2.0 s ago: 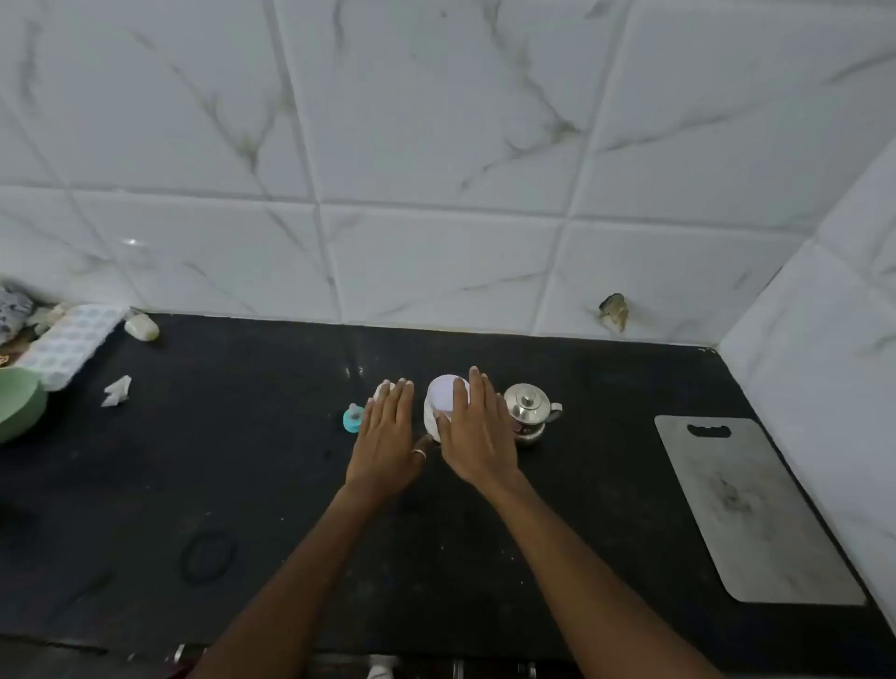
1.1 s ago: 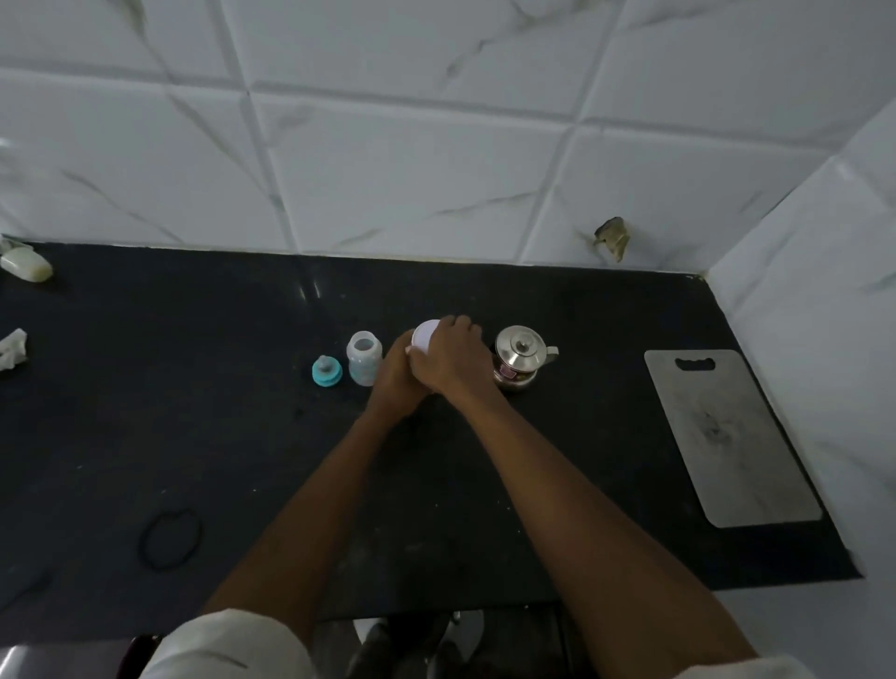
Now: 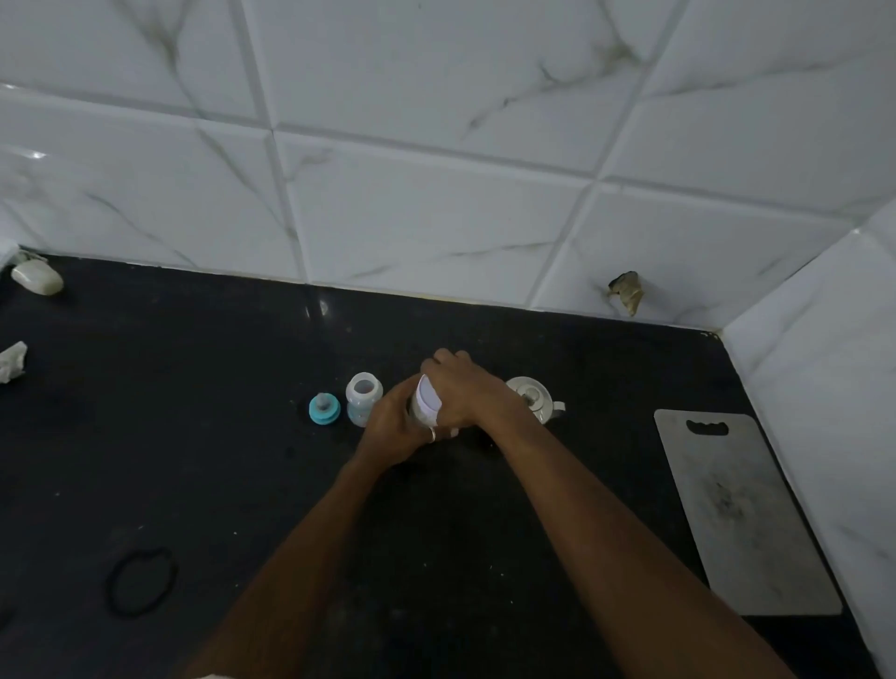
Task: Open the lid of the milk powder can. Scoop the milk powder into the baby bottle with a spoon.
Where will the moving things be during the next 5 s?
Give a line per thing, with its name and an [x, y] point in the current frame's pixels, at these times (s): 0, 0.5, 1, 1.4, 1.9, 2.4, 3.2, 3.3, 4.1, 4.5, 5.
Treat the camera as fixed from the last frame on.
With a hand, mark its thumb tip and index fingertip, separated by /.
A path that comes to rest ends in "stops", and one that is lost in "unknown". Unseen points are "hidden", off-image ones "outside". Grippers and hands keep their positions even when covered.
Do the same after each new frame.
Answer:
round lavender lid: [433, 393] [425, 382] [433, 392] [428, 394] [428, 382] [435, 390] [517, 474] [517, 476] [517, 496] stops
left hand: [438, 432]/[430, 385] [438, 426]/[426, 388] [443, 434]/[424, 385] [440, 434]/[429, 383] [443, 433]/[429, 383] [445, 431]/[431, 380] [451, 434]/[434, 380] [451, 435]/[434, 380] [454, 436]/[435, 380] [461, 441]/[436, 383] [459, 451]/[426, 386]
right hand: [437, 424]/[426, 372] [406, 378]/[443, 375] [414, 373]/[455, 349] [428, 418]/[426, 369] [413, 387]/[444, 370] [432, 417]/[434, 359] [499, 499]/[525, 454] [501, 502]/[526, 458] [502, 430]/[518, 422] [465, 404]/[453, 380] [461, 416]/[458, 396]

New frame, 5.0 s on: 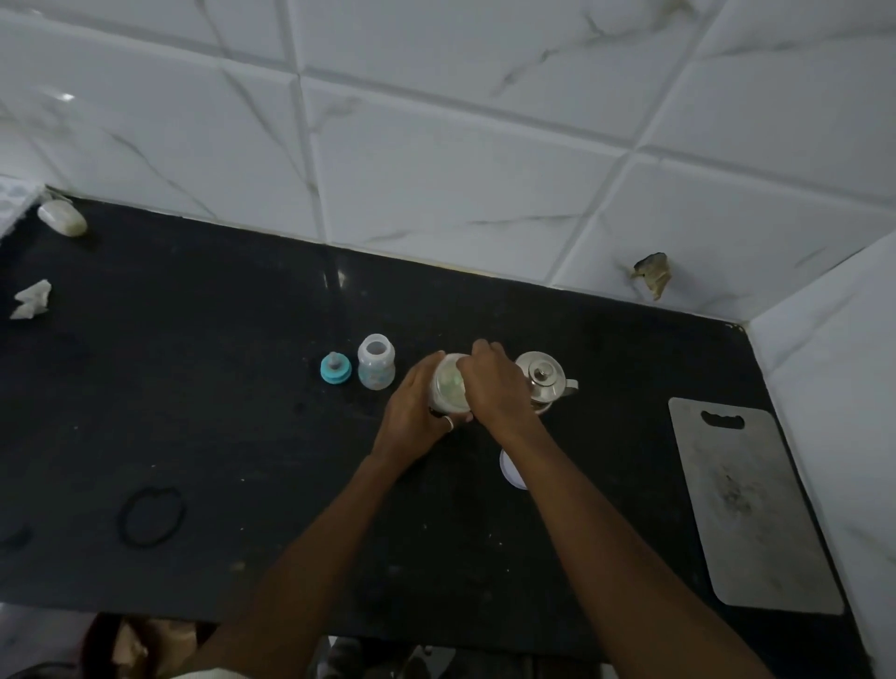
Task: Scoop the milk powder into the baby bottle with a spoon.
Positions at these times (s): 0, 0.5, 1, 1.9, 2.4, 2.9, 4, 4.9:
glass jar of milk powder: [449, 386] [455, 368] [466, 365] [458, 367] [457, 369] [455, 370] [448, 386] [448, 386]
small pale green scoop: [465, 365] [466, 363] [468, 360] [472, 356] [477, 356] [478, 354] [423, 336] [422, 203]
clear baby bottle: [375, 361] [375, 361] [375, 361] [375, 361] [375, 361] [375, 361] [375, 361] [376, 253]
left hand: [466, 420]/[438, 353] [460, 405]/[436, 336] [459, 402]/[450, 330] [477, 399]/[438, 345] [476, 399]/[445, 349] [475, 400]/[445, 349] [393, 371]/[344, 328] [398, 267]/[366, 228]
right hand: [472, 385]/[470, 366] [486, 378]/[477, 366] [490, 380]/[478, 386] [509, 362]/[497, 353] [515, 361]/[506, 353] [515, 362]/[508, 353] [458, 346]/[449, 337] [484, 213]/[471, 204]

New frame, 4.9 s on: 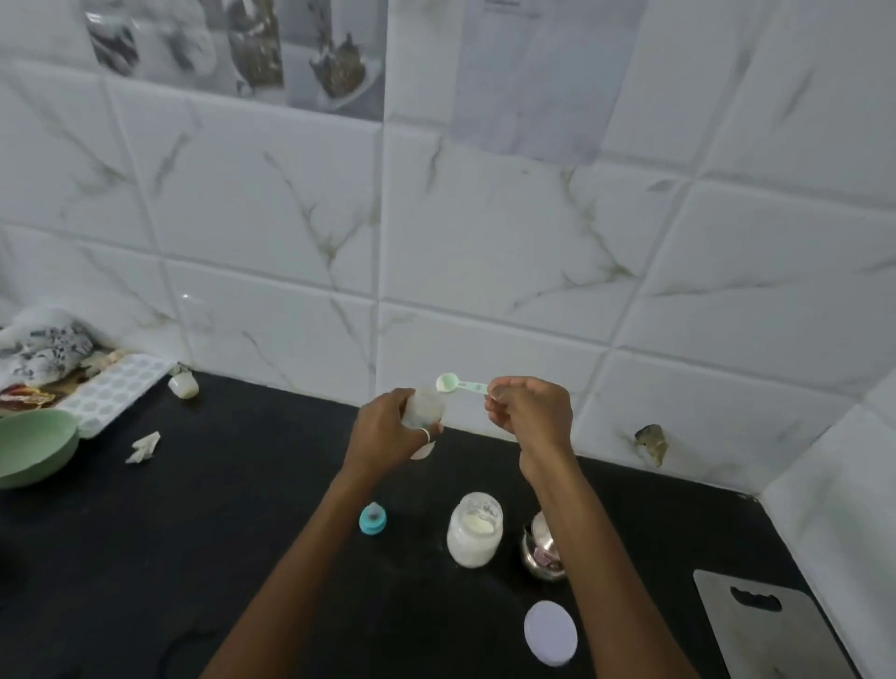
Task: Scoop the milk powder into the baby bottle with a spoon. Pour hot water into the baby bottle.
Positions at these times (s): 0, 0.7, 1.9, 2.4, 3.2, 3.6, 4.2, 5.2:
small pale green scoop: [459, 385] [457, 370] [453, 371] [471, 363] [494, 490] hidden hidden hidden
clear baby bottle: [424, 417] [436, 410] [439, 406] [440, 406] [436, 428] [432, 448] [449, 469] [487, 519]
left hand: [440, 428]/[419, 400] [456, 410]/[430, 378] [458, 405]/[431, 374] [458, 408]/[433, 378] [455, 432]/[429, 401] [448, 454]/[426, 424] [466, 480]/[444, 446] [501, 538]/[485, 498]
right hand: [501, 393]/[493, 387] [494, 367]/[489, 357] [490, 392]/[473, 381] [504, 371]/[502, 358] [523, 486]/[510, 484] [480, 506]/[480, 507] [496, 502]/[498, 510] [590, 535]/[585, 547]

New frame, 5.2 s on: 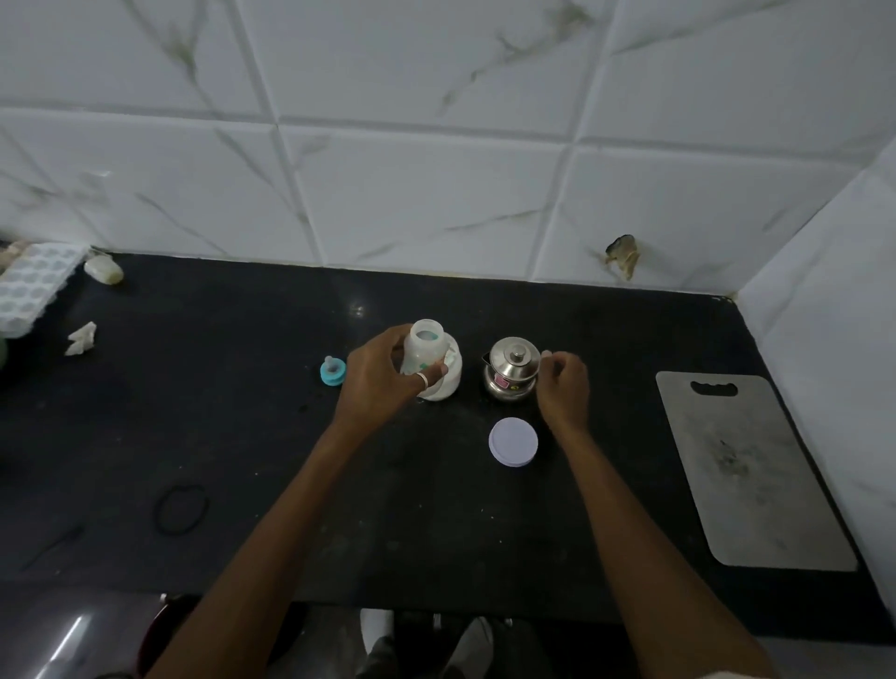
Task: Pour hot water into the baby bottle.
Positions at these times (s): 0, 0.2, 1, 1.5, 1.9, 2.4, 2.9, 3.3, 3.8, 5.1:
clear baby bottle: [424, 353] [425, 355] [429, 340] [424, 226] [410, 164] [393, 163] stops
small steel teapot: [511, 368] [513, 367] [522, 339] [529, 183] [504, 68] [447, 26] [438, 18] [447, 6] outside outside
left hand: [442, 369]/[424, 333] [442, 371]/[424, 334] [448, 356]/[430, 320] [448, 233]/[413, 189] [434, 165]/[395, 121] [421, 163]/[380, 120] [415, 166]/[375, 121] stops
right hand: [548, 355]/[545, 367] [542, 346]/[538, 363] [551, 313]/[543, 342] [577, 134]/[578, 169] outside/[571, 28] outside outside outside outside outside

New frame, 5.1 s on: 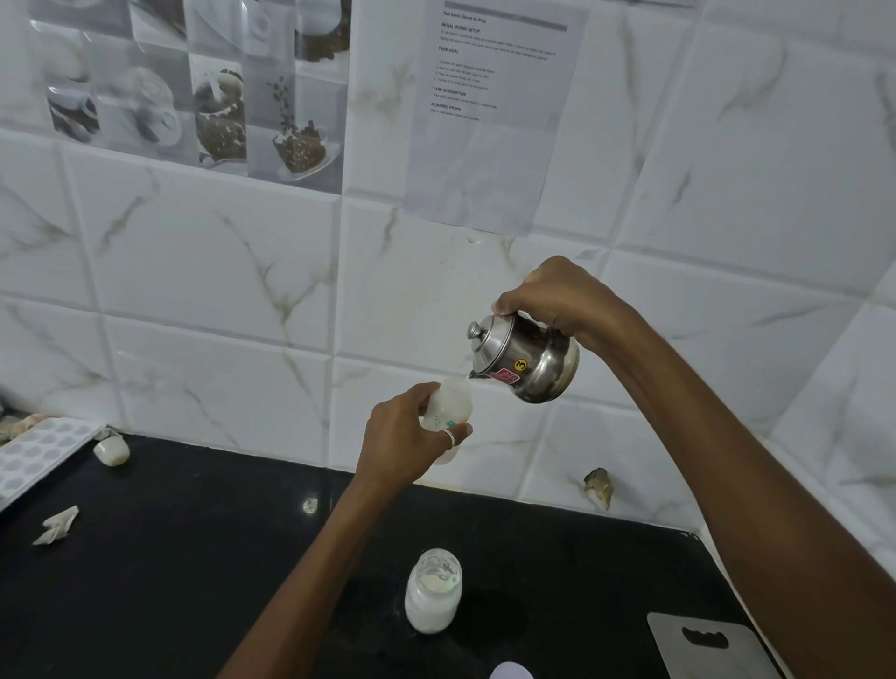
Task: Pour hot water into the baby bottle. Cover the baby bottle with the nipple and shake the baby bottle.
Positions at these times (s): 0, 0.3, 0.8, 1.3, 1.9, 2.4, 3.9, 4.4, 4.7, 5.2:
clear baby bottle: [447, 419] [447, 418] [447, 418] [444, 418] [442, 418] [444, 418] [452, 471] [441, 498] [435, 510] [437, 516]
small steel teapot: [525, 357] [524, 356] [523, 359] [520, 362] [517, 359] [519, 361] [540, 503] [515, 579] [504, 593] [504, 594]
left hand: [469, 425]/[438, 384] [470, 423]/[437, 383] [470, 424]/[438, 382] [467, 425]/[436, 383] [466, 423]/[434, 382] [465, 424]/[434, 381] [472, 479]/[448, 446] [462, 507]/[436, 475] [456, 519]/[429, 486] [458, 526]/[432, 491]
right hand: [499, 309]/[536, 306] [498, 309]/[536, 305] [496, 310]/[534, 308] [492, 313]/[531, 310] [491, 313]/[528, 309] [493, 315]/[528, 311] [562, 474]/[565, 486] [531, 557]/[526, 564] [520, 569]/[516, 574] [523, 570]/[525, 591]

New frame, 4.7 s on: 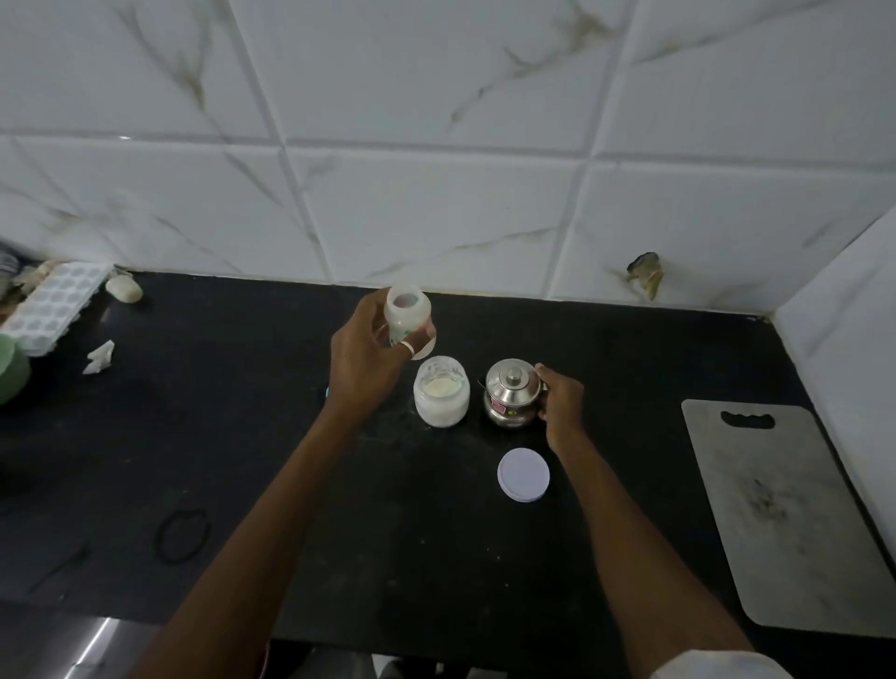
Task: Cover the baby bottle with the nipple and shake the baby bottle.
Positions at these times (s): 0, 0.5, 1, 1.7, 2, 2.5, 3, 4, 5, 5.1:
clear baby bottle: [409, 322] [413, 327] [405, 330] [219, 348] [223, 364] [245, 344] [282, 280] [308, 280] [318, 276] [318, 276]
bottle nipple with blue ring: [328, 393] [328, 393] [328, 393] [328, 393] [329, 394] [316, 327] [252, 218] [282, 219] [293, 215] [287, 213]
left hand: [433, 330]/[402, 296] [436, 337]/[406, 301] [428, 340]/[399, 303] [246, 355]/[211, 324] [244, 372]/[214, 342] [268, 355]/[241, 321] [306, 287]/[271, 245] [333, 278]/[305, 229] [340, 265]/[312, 223] [338, 262]/[313, 222]
right hand: [534, 370]/[528, 375] [538, 370]/[539, 390] [526, 342]/[539, 357] [308, 391]/[324, 353] [328, 410]/[337, 375] [315, 339]/[328, 308] [268, 240]/[264, 193] [272, 233]/[316, 199] [313, 240]/[314, 186] [306, 237]/[313, 184]

